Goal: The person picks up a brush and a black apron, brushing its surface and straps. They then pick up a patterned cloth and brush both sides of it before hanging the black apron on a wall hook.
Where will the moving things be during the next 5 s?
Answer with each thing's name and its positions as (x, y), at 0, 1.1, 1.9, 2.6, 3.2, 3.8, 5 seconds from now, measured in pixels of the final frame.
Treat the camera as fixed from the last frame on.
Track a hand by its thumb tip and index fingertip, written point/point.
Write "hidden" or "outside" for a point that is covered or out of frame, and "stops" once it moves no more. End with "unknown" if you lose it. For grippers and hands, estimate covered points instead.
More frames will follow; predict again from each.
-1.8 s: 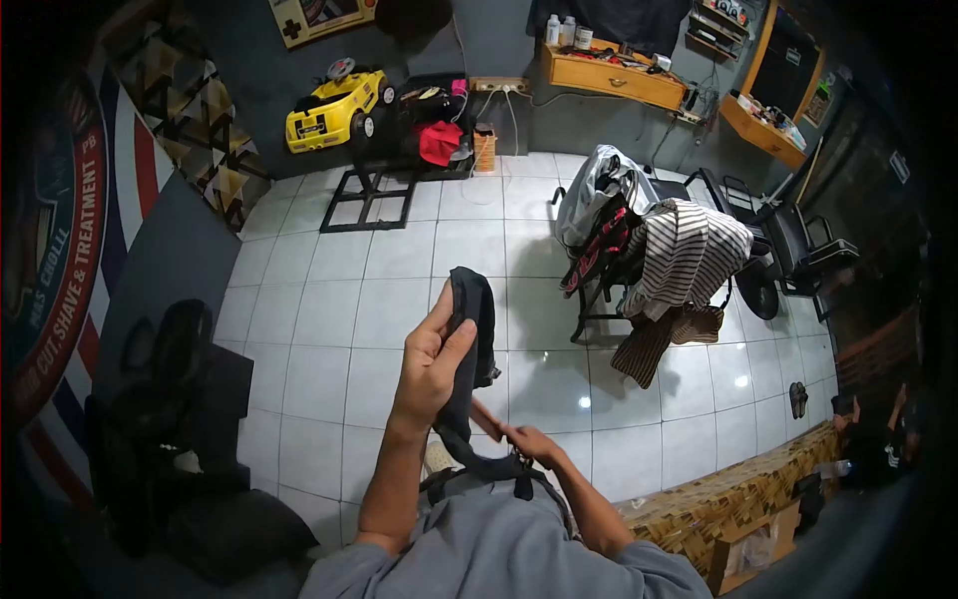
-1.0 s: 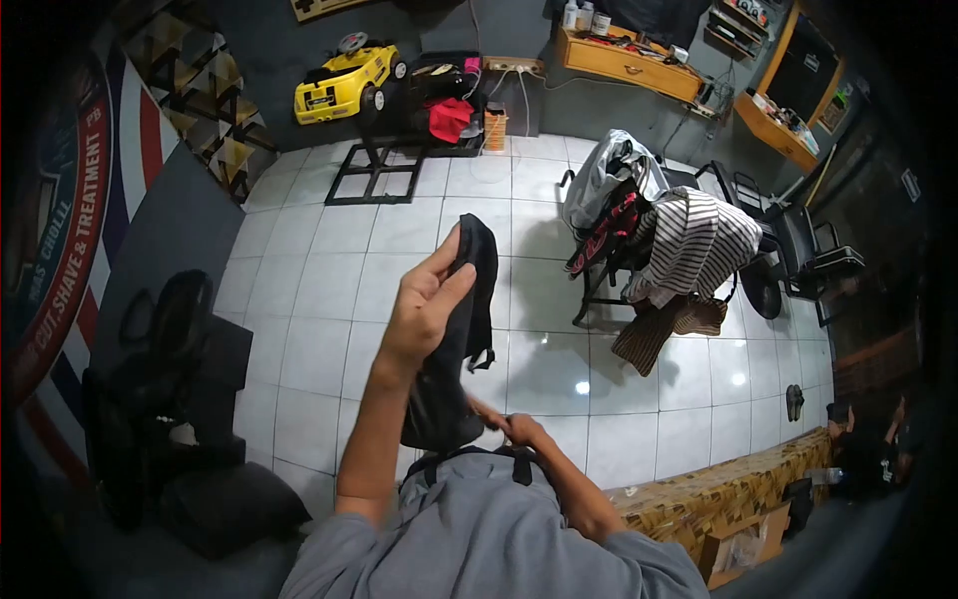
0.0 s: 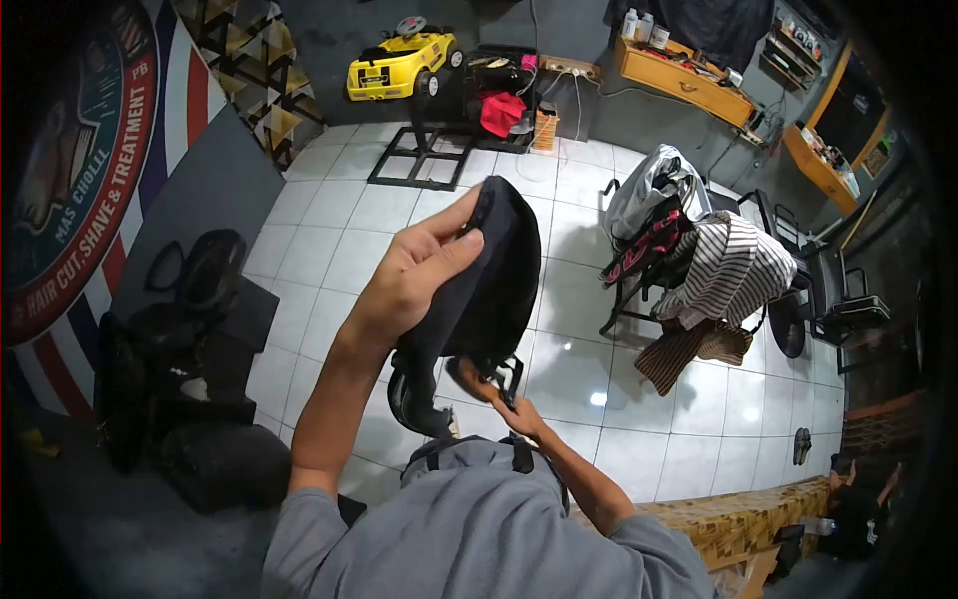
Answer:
black apron: (482, 299) (461, 296) (466, 391) (465, 410) (486, 373) (478, 407) (476, 382)
wooden brush: (479, 383) (512, 368) (537, 368) (543, 404) (585, 300) (519, 398) (587, 326)
left hand: (479, 236)/(494, 192) (433, 236)/(448, 229) (446, 389)/(447, 390) (444, 403)/(448, 393) (457, 319)/(463, 307) (452, 411)/(447, 413) (427, 358)/(438, 342)
right hand: (493, 403)/(498, 405) (503, 403)/(506, 410) (492, 384)/(489, 392) (507, 425)/(504, 429) (567, 349)/(572, 345) (523, 427)/(529, 431) (549, 375)/(549, 369)

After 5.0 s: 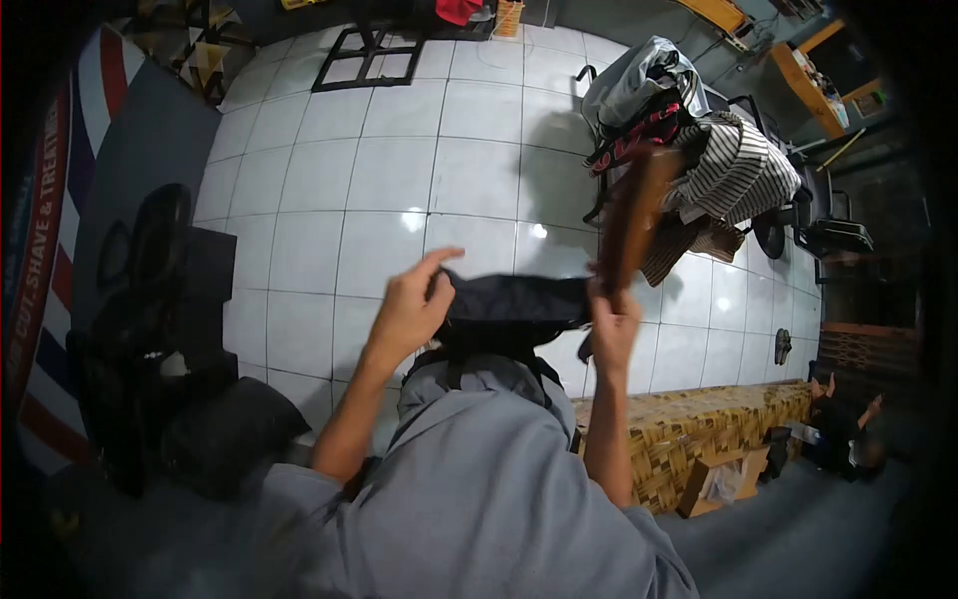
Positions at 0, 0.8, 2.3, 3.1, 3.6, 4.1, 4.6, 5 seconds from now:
black apron: (509, 307) (495, 329) (597, 215) (521, 254) (535, 324) (524, 303) (519, 324) (530, 335)
wooden brush: (632, 232) (551, 254) (626, 258) (596, 228) (544, 237) (563, 246) (558, 255) (562, 263)
left hand: (445, 285)/(454, 262) (450, 300)/(456, 296) (571, 245)/(548, 251) (538, 258)/(533, 227) (531, 309)/(540, 310) (468, 259)/(470, 249) (509, 279)/(498, 283) (537, 298)/(543, 304)
right hand: (593, 290)/(589, 282) (556, 307)/(557, 308) (596, 275)/(595, 257) (570, 303)/(550, 260) (565, 291)/(572, 305) (560, 307)/(557, 301) (550, 318)/(545, 309) (553, 323)/(547, 314)

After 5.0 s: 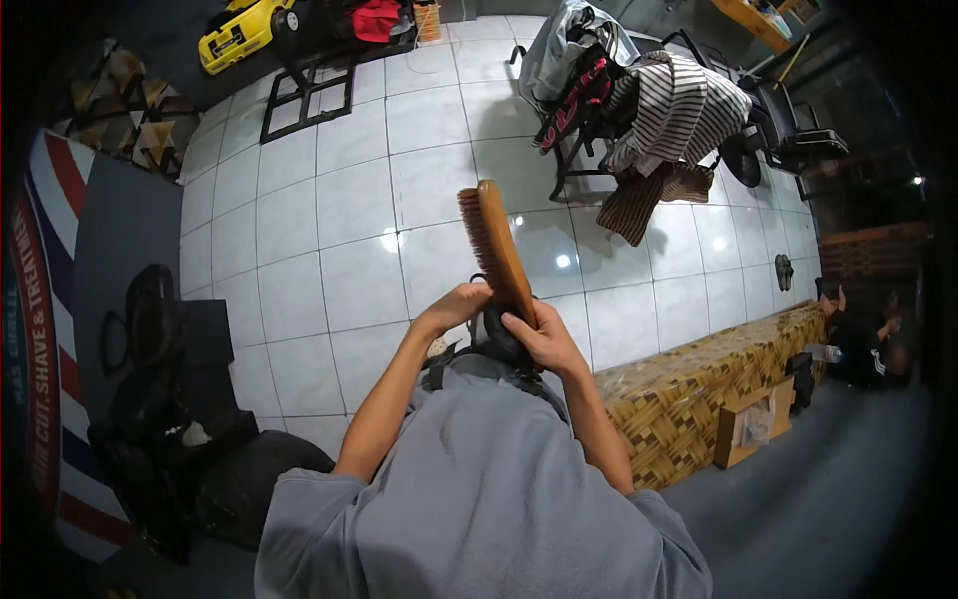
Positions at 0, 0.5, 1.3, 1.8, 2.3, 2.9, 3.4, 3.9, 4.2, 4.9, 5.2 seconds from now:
black apron: (491, 332) (514, 332) (494, 323) (481, 317) (507, 312) (479, 306) (504, 317) (474, 312) (489, 314) (487, 304) (447, 319)
wooden brush: (500, 255) (629, 221) (542, 276) (548, 239) (538, 219) (675, 215) (525, 215) (640, 192) (530, 198) (407, 234) (390, 183)
left hand: (492, 294)/(502, 297) (491, 333)/(486, 350) (503, 378)/(491, 370) (427, 319)/(420, 309) (452, 297)/(460, 280) (341, 305)/(334, 286) (444, 311)/(453, 295) (340, 303)/(348, 298) (433, 294)/(432, 271) (451, 303)/(442, 276) (408, 308)/(393, 279)
right hand: (505, 316)/(499, 308) (615, 242)/(594, 240) (526, 295)/(532, 297) (536, 280)/(543, 279) (553, 277)/(547, 270) (613, 261)/(620, 242) (548, 289)/(543, 276) (608, 238)/(606, 237) (544, 268)/(543, 269) (477, 259)/(473, 260) (468, 233)/(459, 215)

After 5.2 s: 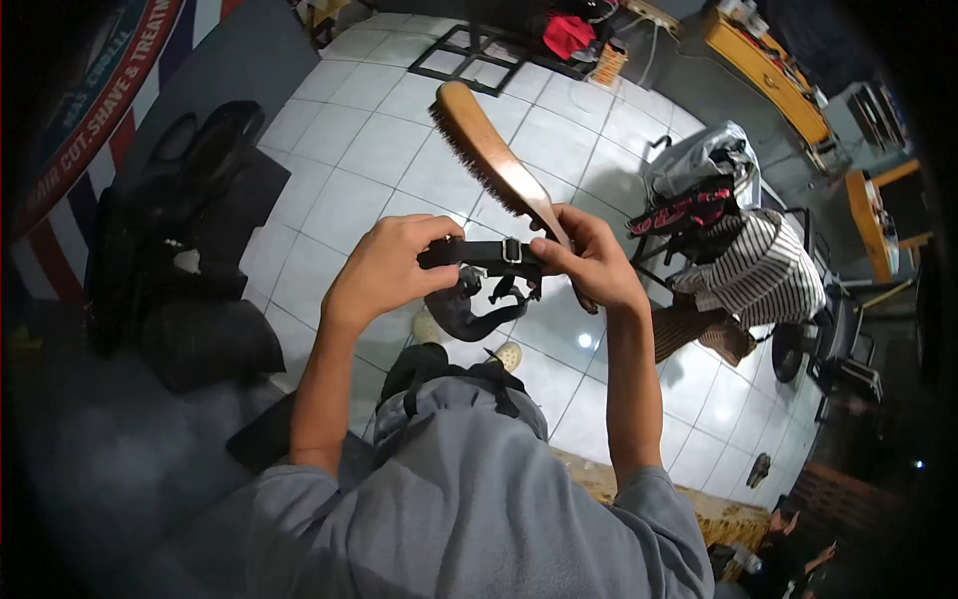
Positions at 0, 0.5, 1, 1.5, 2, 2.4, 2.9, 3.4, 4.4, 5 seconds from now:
black apron: (472, 299) (431, 266) (300, 265) (225, 267) (146, 284) (90, 345) (40, 438) hidden hidden (64, 444)
wooden brush: (501, 168) (423, 82) (209, 200) (142, 209) (78, 286) hidden hidden hidden hidden hidden
left hand: (448, 269)/(452, 240) (322, 204)/(321, 168) (186, 253)/(180, 238) (142, 259)/(129, 255) (85, 289)/(76, 285) (38, 365)/(31, 368) unknown
right hand: (533, 245)/(535, 229) (422, 170)/(424, 157) (236, 223)/(224, 212) (154, 237)/(151, 232) (90, 276)/(88, 272) (36, 355)/(36, 352) unknown

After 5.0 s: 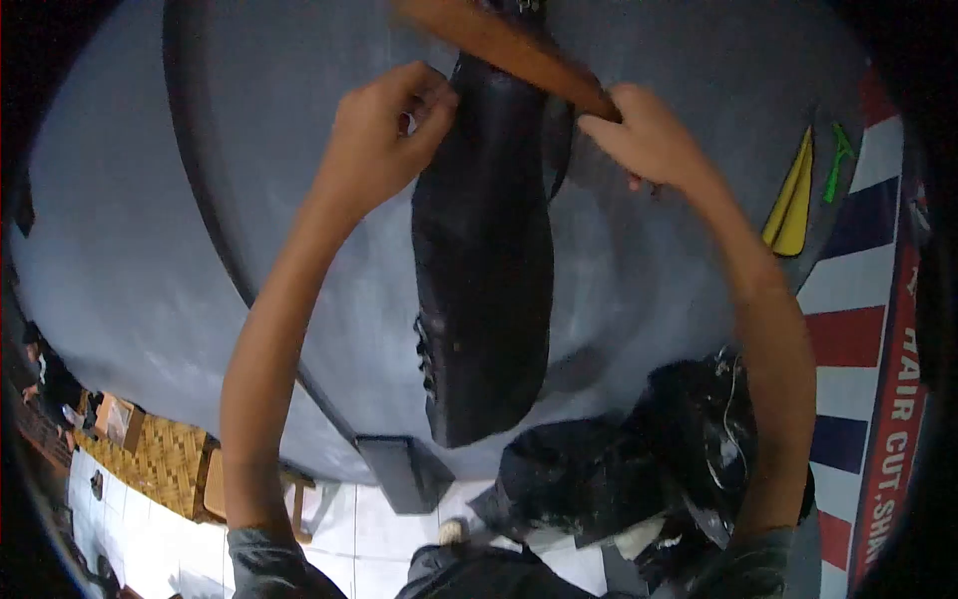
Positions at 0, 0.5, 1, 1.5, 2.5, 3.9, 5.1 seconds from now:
wooden brush: (509, 52) (472, 251) (469, 352) (481, 461) outside hidden hidden
left hand: (448, 103)/(441, 97) (421, 290)/(423, 282) (440, 389)/(443, 379) (467, 475)/(466, 470) outside unknown
right hand: (581, 119)/(610, 133) (537, 288)/(559, 287) (511, 385)/(532, 381) (503, 492)/(514, 498) outside unknown

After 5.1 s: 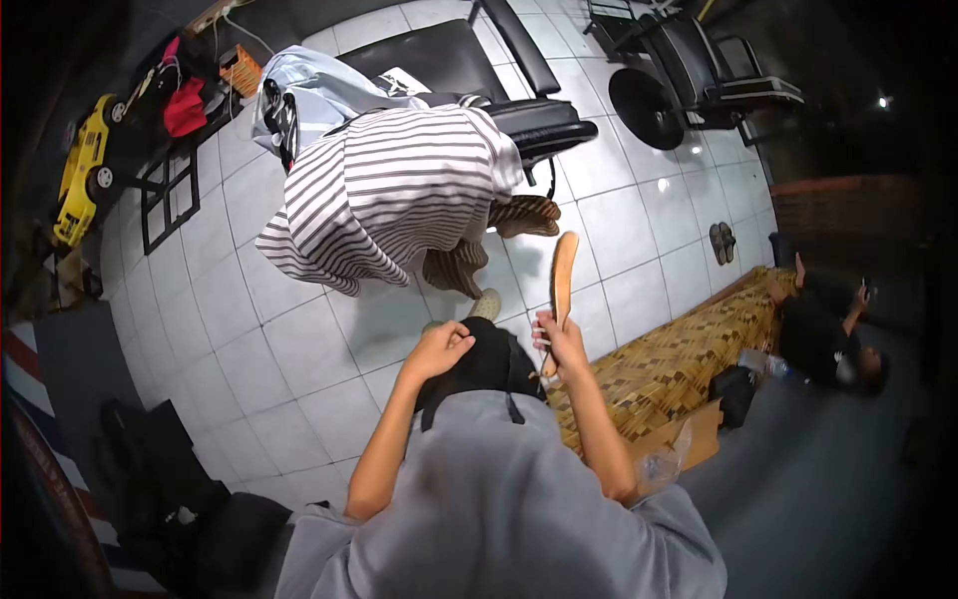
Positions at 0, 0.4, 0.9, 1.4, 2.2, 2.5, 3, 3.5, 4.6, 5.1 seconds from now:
wooden brush: (561, 292) (568, 271) (549, 213) (543, 215) (559, 317) (494, 365) (456, 392) (321, 363) (94, 324) (84, 243)
orange and black patterned cloth: (482, 247) (482, 247) (513, 236) (510, 234) (496, 290) (470, 316) (392, 409) (285, 408) (166, 353) (133, 327)
left hand: (472, 340)/(466, 335) (476, 292)/(469, 288) (485, 226)/(483, 231) (464, 253)/(467, 255) (555, 360)/(539, 343) (476, 411)/(465, 387) (391, 500)/(379, 485) (230, 495)/(230, 478) (96, 404)/(100, 396) (67, 393)/(70, 386)
right hand: (543, 317)/(539, 317) (549, 288)/(552, 279) (535, 208)/(527, 212) (522, 218)/(517, 218) (541, 307)/(532, 308) (527, 401)/(528, 395) (462, 430)/(464, 427) (327, 382)/(333, 382) (115, 364)/(115, 359) (98, 281)/(95, 275)

